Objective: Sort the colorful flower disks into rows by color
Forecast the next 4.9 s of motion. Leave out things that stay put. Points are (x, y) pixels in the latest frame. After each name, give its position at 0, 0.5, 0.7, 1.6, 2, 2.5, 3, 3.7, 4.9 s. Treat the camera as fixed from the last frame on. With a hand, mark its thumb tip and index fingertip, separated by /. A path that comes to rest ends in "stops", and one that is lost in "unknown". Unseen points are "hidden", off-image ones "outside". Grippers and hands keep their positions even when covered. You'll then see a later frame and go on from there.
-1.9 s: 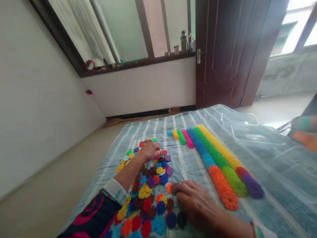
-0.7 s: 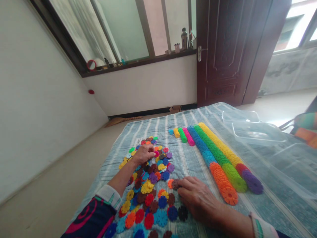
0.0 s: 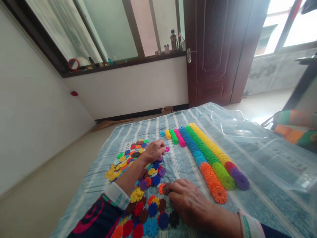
pink flower disk: (167, 149) (182, 144) (183, 144) (184, 149) stops
pile of mixed-color flower disks: (140, 188) (140, 188) (140, 188) (137, 202) (132, 207) (135, 204) (131, 207) (136, 202) (134, 201)
left hand: (164, 150)/(164, 150) (180, 144)/(181, 145) (181, 144)/(182, 143) (144, 169)/(141, 167) (158, 192)/(153, 178) (133, 187)/(136, 183) (115, 193)/(118, 191) (127, 183)/(133, 175) (155, 198)/(158, 185)
right hand: (172, 203)/(171, 206) (171, 204)/(170, 205) (172, 203)/(170, 204) (175, 204)/(172, 211) (175, 208)/(171, 213) (175, 212)/(172, 212) (176, 211)/(172, 211) (176, 209)/(173, 210) (177, 207)/(174, 210)

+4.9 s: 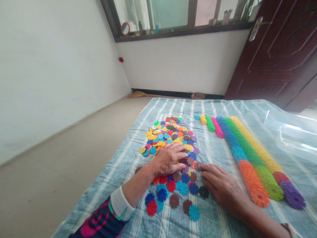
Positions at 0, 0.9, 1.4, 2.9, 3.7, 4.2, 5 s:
left hand: (183, 164)/(187, 156) (177, 151)/(181, 147) (178, 152)/(180, 154) (152, 137)/(154, 139) (153, 138)/(155, 139) (153, 137)/(156, 139) (149, 133)/(153, 137)
right hand: (205, 179)/(201, 180) (204, 177)/(200, 180) (204, 177)/(200, 181) (167, 164)/(167, 163) (164, 160)/(162, 154) (159, 172)/(159, 164) (154, 177)/(158, 180)

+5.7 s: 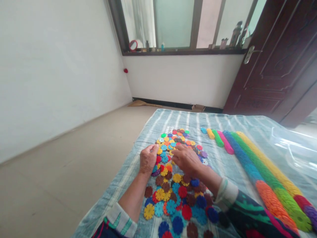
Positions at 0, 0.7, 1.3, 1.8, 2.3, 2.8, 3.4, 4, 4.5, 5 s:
bright green flower disk: (163, 136) (163, 136) (163, 136) (163, 136) (163, 136) (163, 136) (169, 132) (173, 129) (217, 140) (217, 140)
pile of mixed-color flower disks: (177, 178) (174, 176) (173, 173) (174, 171) (183, 167) stops
left hand: (157, 145)/(159, 147) (154, 144)/(155, 143) (156, 144)/(157, 144) (159, 145)/(159, 145) (162, 148)/(163, 151) (169, 150)/(170, 152) (162, 135)/(161, 136) (172, 130)/(172, 129) (214, 140)/(218, 140) (214, 142)/(213, 140)
right hand: (172, 158)/(173, 159) (159, 156)/(162, 152) (169, 156)/(173, 154) (181, 171)/(184, 167) (201, 203)/(195, 192) (204, 219)/(198, 206) (198, 213)/(195, 203) (191, 204)/(197, 203) (192, 198)/(197, 200) (190, 197)/(195, 198)

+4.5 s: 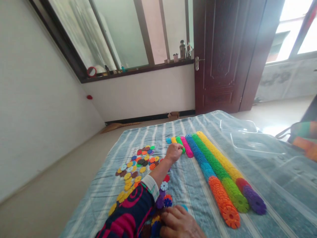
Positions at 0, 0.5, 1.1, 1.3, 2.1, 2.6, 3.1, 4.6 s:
bright green flower disk: hidden hidden (140, 166) hidden hidden hidden (136, 160) (184, 151)
left hand: (180, 151)/(184, 150) (180, 153)/(180, 151) (175, 155)/(175, 156) (154, 161)/(155, 163) (138, 170)/(137, 175) (139, 171)/(139, 168) (136, 163)/(135, 165) (182, 154)/(182, 152)
right hand: (154, 236)/(163, 234) (154, 234)/(162, 232) outside outside outside outside outside outside

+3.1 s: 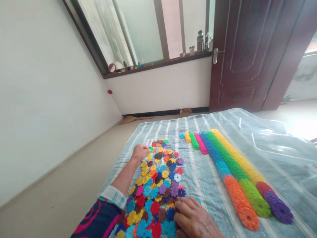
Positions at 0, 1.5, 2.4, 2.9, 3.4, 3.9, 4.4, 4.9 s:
bright green flower disk: (151, 149) (197, 145) (197, 149) stops
pile of mixed-color flower disks: (155, 187) (155, 187) (155, 187) (155, 187) (157, 197) (156, 194) (156, 194) (157, 198)
left hand: (151, 152)/(150, 153) (195, 149)/(195, 147) (176, 152)/(175, 154) (149, 179)/(150, 184) (153, 185)/(156, 181) (148, 182)/(152, 179) (145, 180)/(148, 177) (144, 182)/(148, 178)
right hand: (171, 229)/(176, 224) (170, 225)/(173, 220) (177, 229)/(177, 229) (184, 216)/(180, 217) (189, 214)/(186, 212) (187, 213)/(183, 212) (187, 213)/(184, 211) (189, 216)/(184, 211)

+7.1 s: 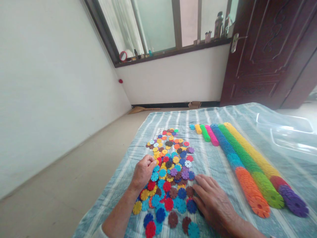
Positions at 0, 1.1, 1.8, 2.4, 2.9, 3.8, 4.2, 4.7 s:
yellow flower disk: hidden hidden hidden (156, 149) (184, 139) (197, 129) stops
left hand: (156, 162)/(154, 165) (156, 157)/(156, 161) (158, 157)/(155, 157) (158, 152)/(154, 154) (185, 140)/(180, 141) (196, 130)/(196, 128) (196, 131)/(195, 131) (195, 130)/(194, 130)
right hand: (195, 194)/(191, 193) (195, 195)/(191, 193) (195, 194)/(191, 193) (194, 194)/(191, 193) (188, 191)/(190, 190) (181, 188)/(186, 183) (183, 185)/(187, 182) (183, 188)/(189, 185)

